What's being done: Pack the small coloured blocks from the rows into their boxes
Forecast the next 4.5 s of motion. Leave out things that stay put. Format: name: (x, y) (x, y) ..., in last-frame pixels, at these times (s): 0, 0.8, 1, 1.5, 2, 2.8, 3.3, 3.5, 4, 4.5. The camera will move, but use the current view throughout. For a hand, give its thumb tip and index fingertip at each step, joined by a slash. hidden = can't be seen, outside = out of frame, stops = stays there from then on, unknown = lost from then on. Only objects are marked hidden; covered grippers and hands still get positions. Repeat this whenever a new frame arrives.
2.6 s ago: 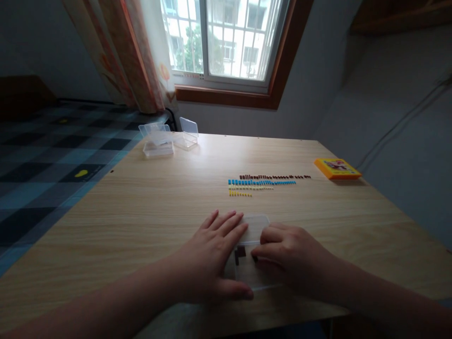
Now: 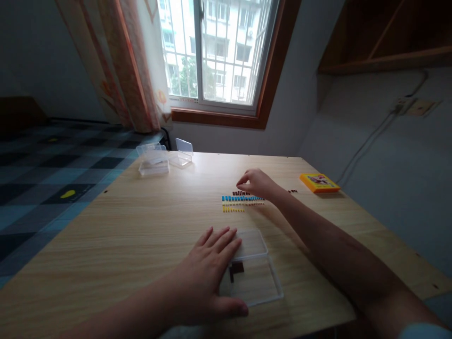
pair of brown blocks: (234, 193) (234, 193) (234, 193) (238, 188) (252, 282) (248, 283) (247, 283) (249, 281) (244, 285) (240, 281)
right hand: (239, 187)/(237, 188) (234, 192)/(234, 191) (234, 193)/(234, 191) (239, 190)/(237, 190) (258, 288)/(256, 292) (265, 286)/(255, 291) (263, 285)/(252, 289) (263, 282)/(254, 288) (262, 291)/(249, 294) (256, 292)/(244, 290)

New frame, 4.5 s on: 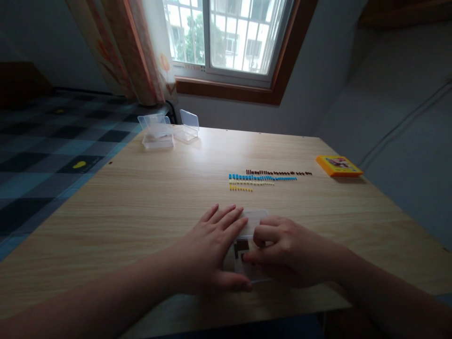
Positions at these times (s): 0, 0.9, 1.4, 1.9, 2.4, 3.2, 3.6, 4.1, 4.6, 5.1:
left hand: (253, 295)/(248, 224) (253, 295)/(247, 223) (252, 295)/(248, 223) (252, 294)/(248, 223) (252, 294)/(249, 223) (250, 294)/(249, 222) (247, 293)/(249, 222) (245, 291)/(252, 221) (246, 286)/(251, 223) (213, 191)/(203, 210)
right hand: (259, 269)/(247, 266) (260, 263)/(249, 262) (261, 262)/(249, 262) (261, 262)/(250, 263) (260, 262)/(251, 263) (269, 255)/(262, 262) (274, 246)/(267, 255) (288, 225)/(279, 232) (291, 213)/(282, 220) (284, 174)/(275, 172)

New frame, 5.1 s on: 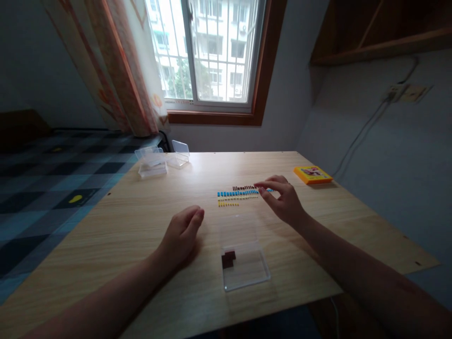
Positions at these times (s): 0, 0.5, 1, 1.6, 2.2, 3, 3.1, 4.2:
thin brown block: (233, 189) (233, 189) (233, 188) (232, 187) (231, 188) (231, 177) (236, 169) (244, 260)
left hand: (202, 209)/(196, 227) (221, 205)/(208, 223) (213, 199)/(201, 221) (215, 201)/(200, 221) (217, 201)/(201, 220) (217, 202)/(202, 221) (218, 205)/(202, 222) (225, 222)/(210, 231)
right hand: (260, 189)/(254, 188) (236, 178)/(238, 177) (230, 184)/(233, 183) (232, 183)/(234, 182) (227, 186)/(231, 185) (231, 178)/(231, 177) (236, 169)/(236, 169) (250, 259)/(252, 266)

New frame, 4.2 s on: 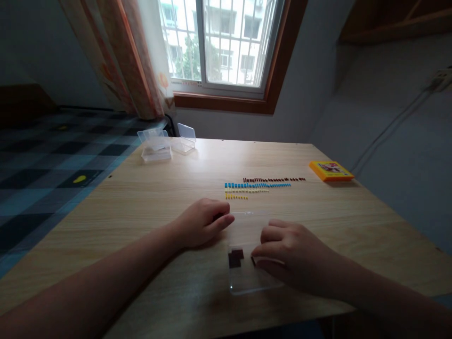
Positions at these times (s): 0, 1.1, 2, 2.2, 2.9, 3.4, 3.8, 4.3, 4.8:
thin brown block: (254, 261) (247, 254) (242, 253) stops
left hand: (234, 217)/(216, 224) (235, 222)/(216, 230) (236, 222)/(217, 231) (237, 222)/(216, 231) (237, 223)/(215, 234) (237, 225)/(215, 236) (236, 221)/(213, 233) (233, 215)/(211, 226) (234, 215)/(212, 225)
right hand: (260, 260)/(262, 268) (256, 266)/(258, 266) (252, 261)/(256, 263) (252, 260)/(255, 263) (252, 261)/(258, 267) (251, 260)/(255, 264) (267, 235)/(259, 235) (248, 172)/(246, 172) (242, 175)/(241, 174)

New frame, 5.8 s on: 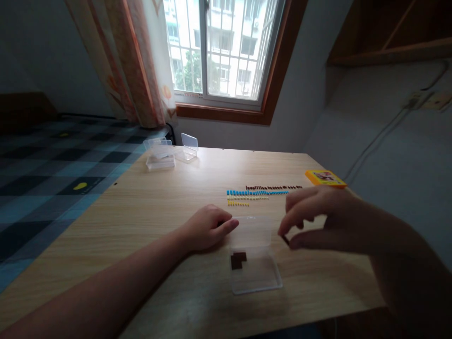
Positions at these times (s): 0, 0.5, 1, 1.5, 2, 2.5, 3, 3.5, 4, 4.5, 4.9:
thin brown block: (286, 240) (256, 263) (255, 261) (249, 252) stops
left hand: (239, 223)/(217, 232) (240, 222)/(217, 231) (240, 227)/(219, 235) (239, 233)/(220, 240) (239, 234)/(219, 242) (239, 234)/(219, 241) (240, 229)/(219, 238) (237, 219)/(215, 231) stops
right hand: (284, 239)/(279, 239) (262, 265)/(263, 273) (266, 264)/(276, 278) (260, 259)/(253, 265) (260, 259)/(255, 264) (259, 257)/(258, 264) (279, 225)/(270, 225) (264, 172)/(259, 172) (244, 181)/(249, 182) (241, 183)/(244, 182) (242, 185)/(243, 185)

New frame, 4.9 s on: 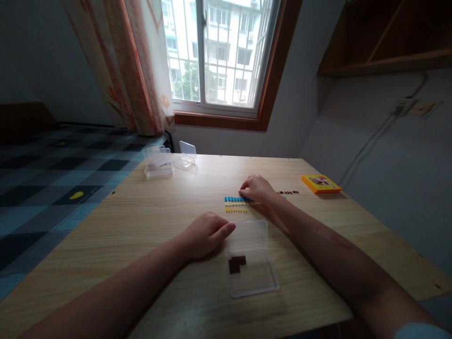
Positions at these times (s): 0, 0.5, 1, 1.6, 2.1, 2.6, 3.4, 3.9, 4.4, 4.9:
small brown block: (241, 193) (258, 202) (249, 270) (246, 270) (246, 264) stops
left hand: (237, 225)/(216, 239) (239, 233)/(218, 243) (241, 241)/(220, 248) stops
right hand: (241, 192)/(242, 192) (261, 202)/(260, 206) (255, 267)/(265, 277) (259, 277)/(263, 283) (256, 274)/(260, 278) (258, 274)/(264, 278) (252, 263)/(261, 270) (250, 261)/(259, 270) (249, 263)/(258, 269) (253, 271)/(264, 281)

